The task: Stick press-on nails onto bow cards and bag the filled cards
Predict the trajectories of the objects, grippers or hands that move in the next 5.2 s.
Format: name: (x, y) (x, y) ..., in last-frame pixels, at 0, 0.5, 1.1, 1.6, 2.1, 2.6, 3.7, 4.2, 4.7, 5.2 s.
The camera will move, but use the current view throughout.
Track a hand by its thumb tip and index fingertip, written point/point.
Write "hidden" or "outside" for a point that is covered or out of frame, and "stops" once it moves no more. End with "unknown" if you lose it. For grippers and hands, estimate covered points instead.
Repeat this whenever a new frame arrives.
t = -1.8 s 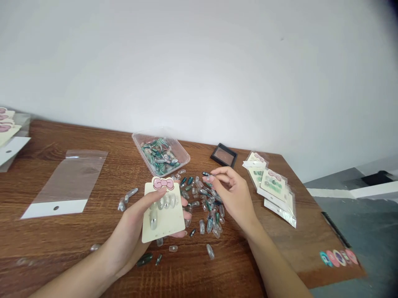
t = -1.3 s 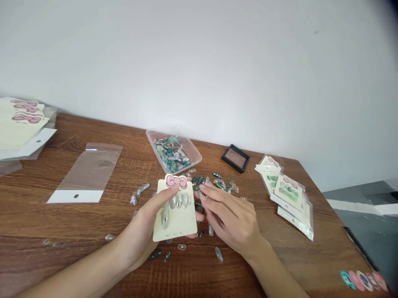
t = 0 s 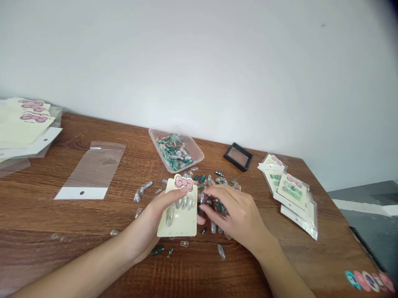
silver press-on nail: (203, 198) (201, 195) (203, 196) (203, 197) (202, 196) (205, 196) (203, 194) (191, 216) (182, 222) (182, 222)
left hand: (190, 187)/(199, 187) (187, 186)/(198, 188) (188, 186)/(200, 193) (190, 188)/(202, 191) (188, 188)/(200, 188) (189, 188)/(200, 187) (193, 191)/(196, 186) (182, 180)/(199, 188) (181, 184)/(199, 192) (180, 185)/(199, 195)
right hand: (206, 204)/(205, 195) (205, 203)/(203, 190) (208, 201)/(204, 192) (208, 202)/(203, 198) (208, 201)/(204, 198) (210, 201)/(207, 194) (210, 198)/(204, 193) (197, 222)/(190, 218) (189, 227)/(181, 224) (189, 227)/(182, 223)

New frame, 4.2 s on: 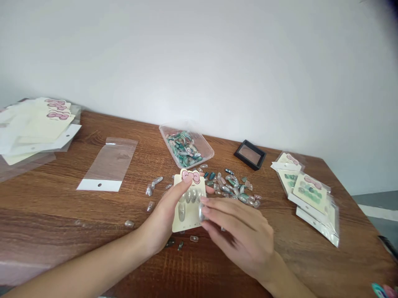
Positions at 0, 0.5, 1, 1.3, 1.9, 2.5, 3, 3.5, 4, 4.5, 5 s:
cream card with pink bow: (189, 202) (190, 206) (192, 207) (192, 207) (192, 205) (186, 196) (183, 189) stops
silver press-on nail: (201, 213) (193, 218) (192, 218) (192, 217) (190, 214) hidden hidden hidden (187, 200) (184, 199) (184, 198)
left hand: (193, 176)/(210, 186) (192, 180)/(209, 190) (190, 181)/(209, 192) (190, 182)/(210, 192) (189, 179)/(210, 189) (202, 198)/(204, 184) (202, 193)/(201, 173) (201, 186)/(196, 164) (198, 186)/(198, 174) (196, 184)/(201, 180) (196, 184)/(203, 182)
right hand: (208, 219)/(201, 215) (200, 223)/(192, 220) (199, 223)/(193, 218) (199, 223)/(192, 220) (198, 233)/(192, 217) (239, 178)/(233, 177) (227, 188)/(223, 186) (231, 182)/(228, 179) (225, 189)/(220, 189) (224, 197)/(216, 199) (221, 201)/(220, 195)

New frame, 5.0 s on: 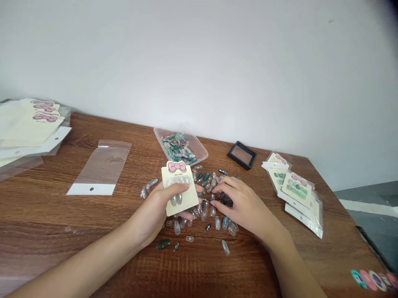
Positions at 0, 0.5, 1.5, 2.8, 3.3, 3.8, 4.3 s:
cream card with pink bow: (180, 189) (181, 190) (190, 201) (193, 200) (178, 185) (178, 181) (181, 181)
silver press-on nail: (179, 199) (181, 200) (191, 211) hidden hidden hidden hidden
silver press-on nail: hidden (211, 197) (197, 209) (197, 205) hidden hidden hidden
left hand: (191, 184)/(197, 182) (191, 184)/(196, 182) (197, 186)/(206, 183) (207, 213)/(213, 200) (196, 188)/(196, 166) (196, 185)/(192, 164) (197, 187)/(200, 176)
right hand: (215, 200)/(214, 195) (214, 202)/(212, 198) (204, 216)/(201, 204) (205, 214)/(200, 199) (214, 214)/(214, 205) (213, 210)/(212, 205) (207, 215)/(210, 210)

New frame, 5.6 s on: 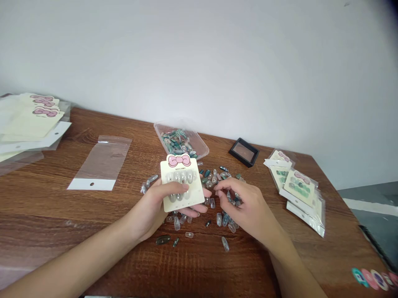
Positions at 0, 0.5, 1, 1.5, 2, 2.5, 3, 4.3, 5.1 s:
cream card with pink bow: (182, 183) (186, 187) (184, 185) (184, 184) (189, 192) (190, 192) (190, 193) (187, 190) (174, 175)
silver press-on nail: (187, 195) (192, 196) (189, 194) (189, 195) (191, 196) (193, 198) (193, 199) hidden hidden
small silver press-on nail: (216, 193) (211, 190) (208, 190) (207, 189) (202, 198) (200, 197) (200, 199) hidden hidden
left hand: (191, 187)/(202, 185) (193, 184)/(205, 178) (190, 181)/(197, 170) (193, 187)/(199, 170) (206, 204)/(210, 180) (207, 208)/(212, 182) (208, 209)/(212, 182) (207, 204)/(213, 189) (194, 179)/(196, 168)
right hand: (222, 192)/(216, 192) (219, 195)/(211, 197) (217, 197)/(209, 190) (219, 198)/(209, 194) (211, 207)/(202, 205) (211, 208)/(202, 207) (211, 204)/(201, 204) (209, 215)/(201, 200) (214, 207)/(213, 204)

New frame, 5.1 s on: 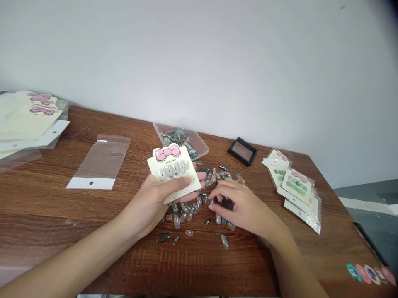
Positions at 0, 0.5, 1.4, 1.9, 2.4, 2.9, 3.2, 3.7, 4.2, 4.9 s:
cream card with pink bow: (174, 174) (175, 175) (176, 176) (177, 176) (180, 178) (190, 190) (192, 190) (192, 192) stops
small teal press-on nail: (208, 222) (204, 220) (203, 216) (205, 212) (207, 207) (209, 201) (207, 201) (205, 200) (206, 200) (207, 204)
left hand: (194, 177)/(196, 167) (194, 179)/(197, 172) (196, 179)/(199, 171) (196, 180)/(198, 172) (197, 182)/(200, 174) (205, 198)/(207, 190) (207, 198)/(211, 193) (208, 201)/(212, 194) (209, 203)/(213, 187) (210, 209)/(212, 197)
right hand: (213, 205)/(213, 203) (203, 224)/(212, 223) (207, 217)/(207, 217) (207, 216)/(205, 218) (209, 211)/(208, 214) (212, 202)/(212, 204) (211, 201)/(209, 203) (209, 199)/(207, 200) (209, 199)/(207, 198) (206, 203)/(210, 206)

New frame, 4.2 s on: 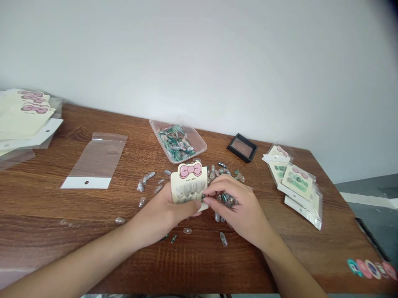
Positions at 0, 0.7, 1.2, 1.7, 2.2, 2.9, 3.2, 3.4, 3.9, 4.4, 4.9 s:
cream card with pink bow: (190, 190) (191, 192) (193, 195) (191, 196) (192, 195) (196, 218) (197, 218) (204, 205) (215, 181) stops
silver press-on nail: hidden hidden hidden (186, 211) (188, 207) (190, 228) (190, 227) (195, 210) (210, 187) (208, 186) (207, 186)
silver press-on nail: hidden hidden hidden (194, 210) (195, 207) (196, 231) (195, 230) (202, 214) (214, 190) (212, 189) (211, 188)
small silver press-on nail: hidden hidden hidden (201, 210) (201, 207) (202, 233) (201, 233) (207, 218) (217, 192) (216, 191) (215, 190)
small teal press-on nail: (203, 198) (204, 201) (207, 205) (207, 207) (206, 207) (208, 233) (207, 234) (213, 219) (221, 194) (219, 192) (219, 191)
clear plastic bag with white header: (97, 161) (97, 161) (97, 161) (97, 161) (97, 161) (97, 161) (97, 161) (97, 161) (97, 161) (79, 158) (77, 158)
left hand: (206, 201)/(211, 185) (207, 207)/(210, 195) (208, 210)/(212, 195) (201, 198)/(206, 187) (198, 189)/(206, 194) (206, 198)/(217, 200) (208, 208)/(215, 206) (184, 170)/(187, 179) (113, 150)/(103, 142) (102, 145)/(90, 136) (106, 142)/(58, 121)
right hand: (207, 197)/(205, 196) (204, 202)/(208, 204) (204, 207)/(206, 206) (209, 200)/(203, 204) (203, 208)/(203, 203) (218, 186)/(221, 205) (215, 193)/(217, 208) (222, 185)/(221, 196) (234, 170)/(227, 174) stops

